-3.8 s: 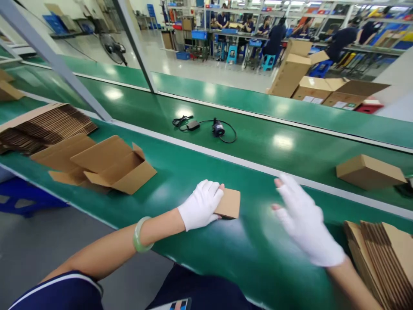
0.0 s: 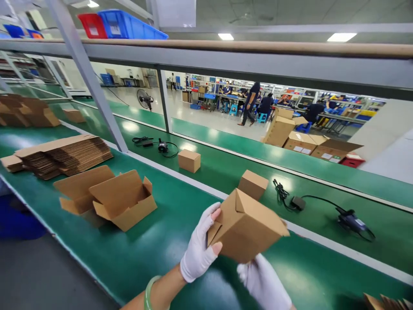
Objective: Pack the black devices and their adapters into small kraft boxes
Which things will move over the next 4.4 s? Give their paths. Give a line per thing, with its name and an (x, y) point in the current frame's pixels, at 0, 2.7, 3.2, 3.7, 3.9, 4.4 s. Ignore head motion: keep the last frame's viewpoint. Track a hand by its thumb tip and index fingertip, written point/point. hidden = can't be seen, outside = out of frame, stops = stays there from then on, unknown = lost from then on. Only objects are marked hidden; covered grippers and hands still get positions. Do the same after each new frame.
small kraft box: (247, 226) (221, 217) (221, 217) (224, 214) (225, 216) (224, 219)
black device with cable and adapter: (350, 222) outside (218, 232) (218, 215) (215, 222) (211, 230)
right hand: (253, 244)/(240, 251) (310, 301)/(294, 291) (239, 226)/(223, 215) (219, 215)/(220, 203) (217, 222)/(217, 217) (211, 229)/(213, 231)

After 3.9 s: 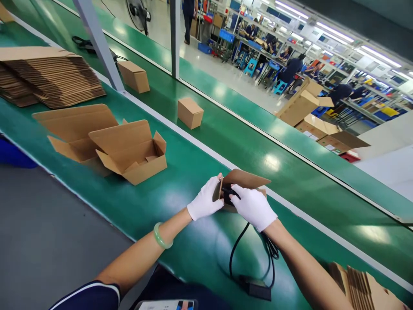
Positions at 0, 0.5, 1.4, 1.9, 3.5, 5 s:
small kraft box: (240, 189) (239, 192) (246, 214) (246, 214) (234, 204) (249, 196)
black device with cable and adapter: (230, 194) (225, 199) (238, 214) (238, 218) (229, 212) (257, 202)
left hand: (222, 200)/(222, 175) (226, 209)/(218, 178) (261, 274)/(269, 251) (261, 266)/(254, 264) (220, 226)/(223, 229) (238, 218)/(241, 209)
right hand: (233, 194)/(231, 189) (225, 198)/(224, 199) (288, 297)/(280, 278) (278, 246)/(273, 232) (246, 204)/(241, 196) (255, 226)/(246, 210)

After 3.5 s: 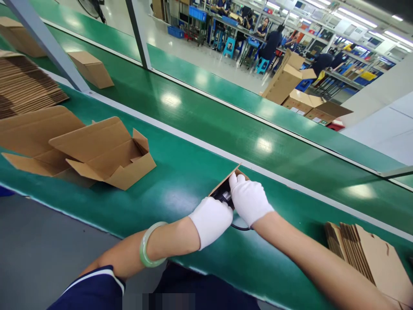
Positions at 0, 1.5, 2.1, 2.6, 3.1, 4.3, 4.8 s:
small kraft box: (227, 189) (242, 179) (240, 180) (247, 193) (248, 195) (250, 200) (239, 189)
black device with cable and adapter: (225, 198) (238, 190) (235, 186) (229, 194) (250, 202) (239, 208) (227, 198)
left hand: (220, 213)/(222, 215) (235, 202)/(237, 193) (238, 202)/(236, 190) (234, 213)/(225, 215) (237, 197)/(232, 200) (227, 218)/(228, 206) (229, 200)/(224, 198)
right hand: (241, 187)/(236, 180) (253, 207)/(242, 193) (243, 210)/(239, 193) (255, 216)/(243, 207) (285, 211)/(284, 196) (262, 216)/(253, 214) (239, 195)/(231, 194)

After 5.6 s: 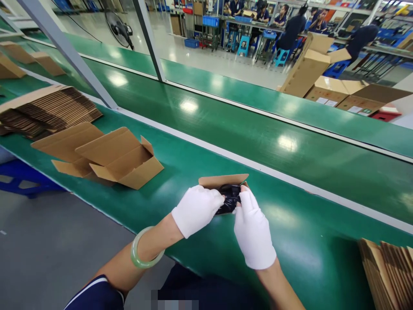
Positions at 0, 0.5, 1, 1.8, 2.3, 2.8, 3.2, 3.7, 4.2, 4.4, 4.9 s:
small kraft box: (224, 193) (224, 191) (220, 194) (220, 194) (218, 191) (218, 193) (216, 201) (217, 205) (220, 201) (223, 201) (228, 204)
black device with cable and adapter: (228, 198) (230, 194) (226, 198) (225, 198) (216, 192) (217, 200) hidden hidden hidden hidden hidden
left hand: (218, 202)/(216, 207) (219, 207)/(223, 205) (228, 223)/(223, 206) (225, 231)/(225, 205) (225, 229)/(225, 211) (204, 189)/(207, 176) (205, 188)/(204, 193) (214, 220)/(210, 193) (218, 213)/(218, 188) (217, 214)/(217, 186) (214, 212)/(217, 187)
right hand: (243, 204)/(237, 188) (232, 210)/(227, 209) (235, 227)/(227, 212) (249, 187)/(239, 177) (227, 195)/(233, 178) (228, 194)/(237, 179) (235, 197)/(236, 195) (228, 216)/(233, 201) (232, 209)/(226, 197) (230, 212)/(222, 198) (241, 173)/(247, 146)

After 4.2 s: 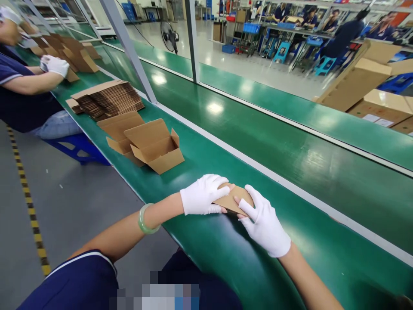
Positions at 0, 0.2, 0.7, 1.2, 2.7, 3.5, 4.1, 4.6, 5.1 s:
small kraft box: (232, 200) (234, 200) (237, 200) (238, 203) (160, 80) stops
small kraft box: hidden hidden hidden hidden hidden (243, 265) (251, 273) (249, 295) (270, 209)
left hand: (227, 211)/(231, 188) (226, 212)/(231, 185) (224, 209)/(231, 186) (225, 206)/(236, 188) outside/(310, 222) (249, 246)/(251, 209) (252, 270)/(254, 245) (245, 290)/(259, 258) (247, 222)/(249, 186)
right hand: (242, 212)/(238, 198) (239, 214)/(234, 199) (259, 177)/(270, 151) (275, 183)/(278, 169) unknown

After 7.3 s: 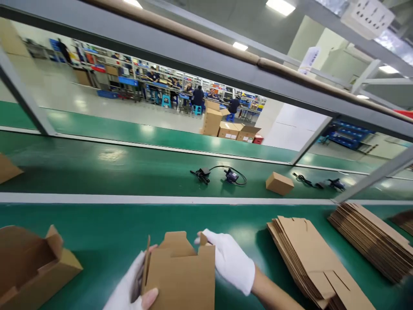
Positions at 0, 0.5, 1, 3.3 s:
small kraft box: (179, 276) (184, 281) (190, 287) (178, 232)

